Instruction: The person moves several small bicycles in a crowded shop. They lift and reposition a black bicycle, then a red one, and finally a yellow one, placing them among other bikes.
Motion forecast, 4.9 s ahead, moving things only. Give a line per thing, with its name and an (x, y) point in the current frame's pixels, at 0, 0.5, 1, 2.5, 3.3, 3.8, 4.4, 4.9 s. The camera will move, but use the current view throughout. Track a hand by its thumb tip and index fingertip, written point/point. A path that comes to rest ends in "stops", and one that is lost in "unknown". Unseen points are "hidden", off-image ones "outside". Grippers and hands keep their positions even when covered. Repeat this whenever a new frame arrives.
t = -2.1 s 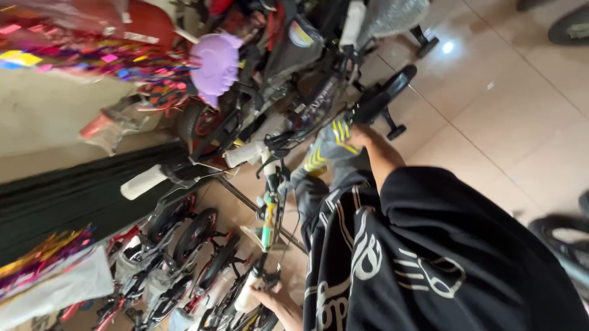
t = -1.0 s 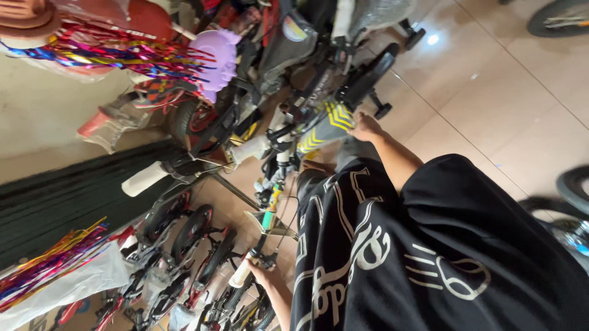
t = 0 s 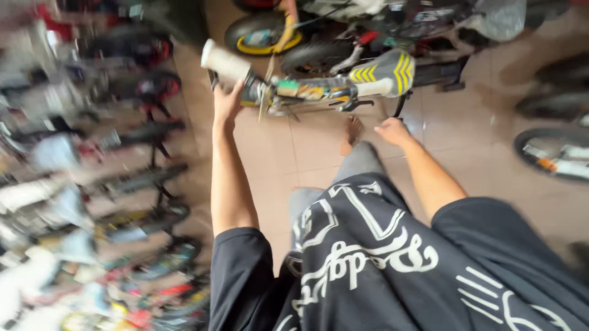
dark child's bicycle with yellow rims and chevron saddle: (331, 87) (334, 91) (325, 94) (341, 81) (333, 83) (322, 85) (295, 93) (291, 88)
left hand: (244, 71)/(225, 70) (266, 303)/(261, 307) (246, 283)/(245, 280) (260, 108)/(253, 90) (158, 156)/(150, 154) (176, 211)/(176, 209) (148, 244)/(153, 244) (192, 231)/(196, 233)
right hand: (364, 124)/(375, 118) (317, 149)/(324, 154) (320, 79)/(335, 95) (339, 91)/(370, 105) (336, 93)/(353, 111) (299, 86)/(306, 96) (255, 57)/(273, 61) (270, 43)/(279, 55)

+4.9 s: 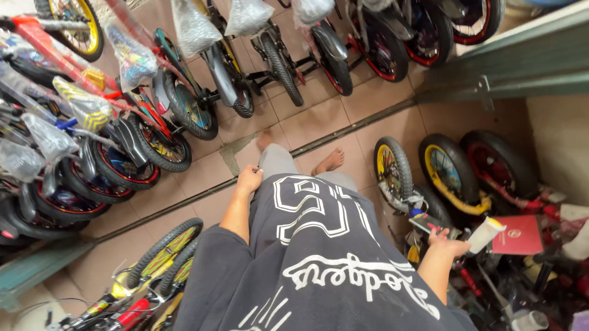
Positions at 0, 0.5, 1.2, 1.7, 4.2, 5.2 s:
dark child's bicycle with yellow rims and chevron saddle: (421, 230) (321, 237) stops
red child's bicycle with yellow chevron saddle: (60, 60) (60, 60) (60, 60) (60, 60) (103, 160) (127, 172)
left hand: (267, 168)/(261, 165) (208, 138)/(205, 137) (164, 221)/(164, 221) (116, 216)/(117, 216) (68, 140)/(68, 142) (106, 159)/(109, 161)
right hand: (479, 241)/(459, 233) (350, 190)/(353, 191) (283, 209)/(289, 208) (192, 224)/(204, 223) (138, 200)/(160, 198) (158, 213)/(180, 212)

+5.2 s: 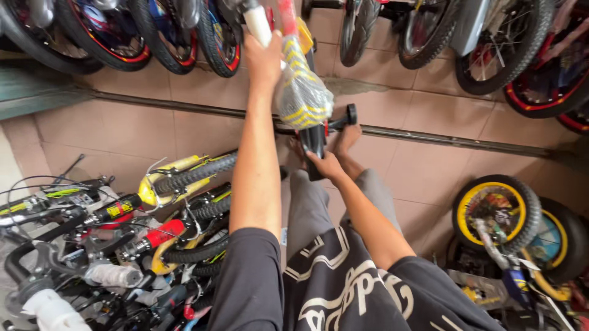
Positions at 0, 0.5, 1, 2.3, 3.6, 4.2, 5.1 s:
red child's bicycle with yellow chevron saddle: (296, 55) (306, 86) (323, 135) (339, 209) (351, 256) (349, 269) (384, 327)
left hand: (285, 11)/(274, 16) (302, 46)/(283, 41) (324, 103)/(317, 105) (360, 238)/(354, 226) (319, 225)/(317, 187) (344, 234)/(333, 221) (412, 307)/(438, 313)
right hand: (293, 140)/(306, 149) (298, 164)/(315, 172) (315, 202)/(327, 198) (342, 282)/(354, 275) (355, 295)/(353, 290) (356, 305)/(344, 301) outside

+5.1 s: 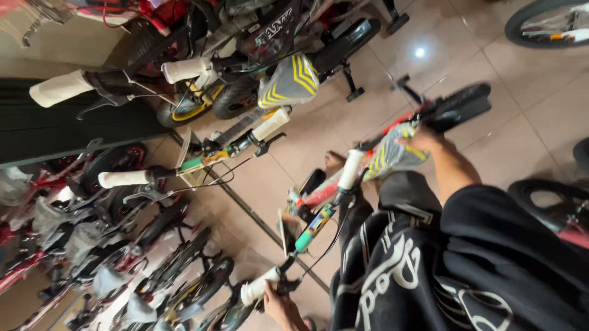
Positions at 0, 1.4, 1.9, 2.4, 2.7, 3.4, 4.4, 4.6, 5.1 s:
red child's bicycle with yellow chevron saddle: (354, 170) (343, 91) (345, 96) (330, 106) (323, 112) (319, 119) (316, 123) stops
left hand: (280, 284)/(264, 275) (280, 224)/(285, 218) (271, 215)/(275, 213) (258, 187)/(264, 189) (233, 205)/(237, 196) (151, 172)/(167, 174) (162, 178)/(178, 181) (164, 177)/(179, 177) (161, 182)/(178, 186)
right hand: (388, 140)/(418, 125) (373, 44)/(399, 30) (391, 49)/(418, 17) (362, 105)/(380, 94) (355, 115)/(342, 127) (324, 119)/(336, 127) (319, 125)/(332, 133) (320, 123)/(332, 132) (343, 113)/(337, 125)

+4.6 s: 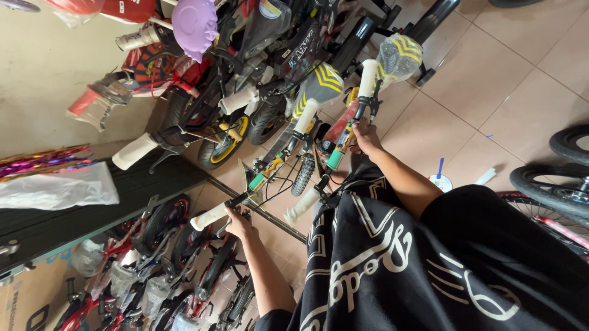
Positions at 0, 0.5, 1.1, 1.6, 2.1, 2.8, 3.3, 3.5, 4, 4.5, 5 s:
dark child's bicycle with yellow rims and chevron saddle: (281, 143) (282, 144) (279, 158) (286, 151) (288, 137) stops
red child's bicycle with yellow chevron saddle: (345, 120) (344, 123) (349, 116) (345, 115) (349, 120) (355, 105) (355, 105) (350, 113) (357, 113) (365, 118) (352, 139)
left hand: (224, 204)/(235, 203) (222, 210)/(236, 211) (226, 226)/(240, 248) (239, 222)/(252, 240) (270, 225)/(273, 241) (317, 220)/(312, 222) (319, 200)/(312, 204) (323, 189)/(311, 192) (302, 196)/(284, 191) (428, 273)/(436, 276) (396, 279)/(394, 279)
right hand: (351, 119)/(362, 126) (370, 104)/(365, 118) (387, 47)/(400, 51) (378, 44)/(395, 44) (403, 43)/(415, 48) (387, 55)/(404, 39) (402, 56)/(419, 36) (399, 88)/(420, 72) (387, 140)/(391, 135) (352, 184)/(355, 184) (299, 203)/(300, 198)

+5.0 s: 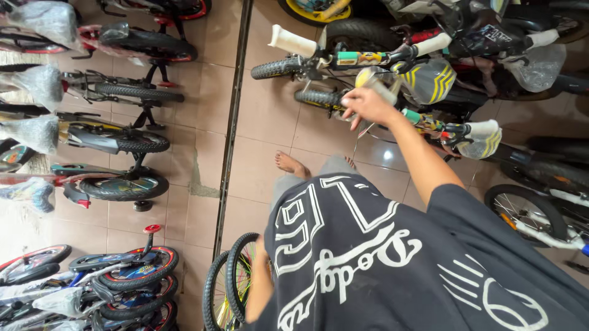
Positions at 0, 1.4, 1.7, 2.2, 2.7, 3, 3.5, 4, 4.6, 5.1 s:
red child's bicycle with yellow chevron saddle: (423, 127) (410, 113) (410, 113) (410, 113) hidden hidden hidden hidden hidden hidden
red child's bicycle with multicolored wrapped saddle: (37, 187) (37, 187) (37, 187) (37, 187) (37, 187) (37, 187) (28, 187) (36, 186) (66, 207) (131, 226)
left hand: (280, 230)/(272, 229) (284, 11)/outside (219, 119)/(211, 118) (173, 261)/(184, 261) (105, 243)/(114, 245) (50, 238)/(50, 242) outside outside outside outside
right hand: (342, 102)/(339, 102) (345, 115)/(341, 113) (312, 114)/(314, 109) (272, 149)/(272, 144) (99, 110)/(116, 108) (37, 152)/(57, 150) (42, 205)/(70, 202) (56, 202)/(76, 200) (70, 214)/(91, 210) (147, 224)/(165, 218)

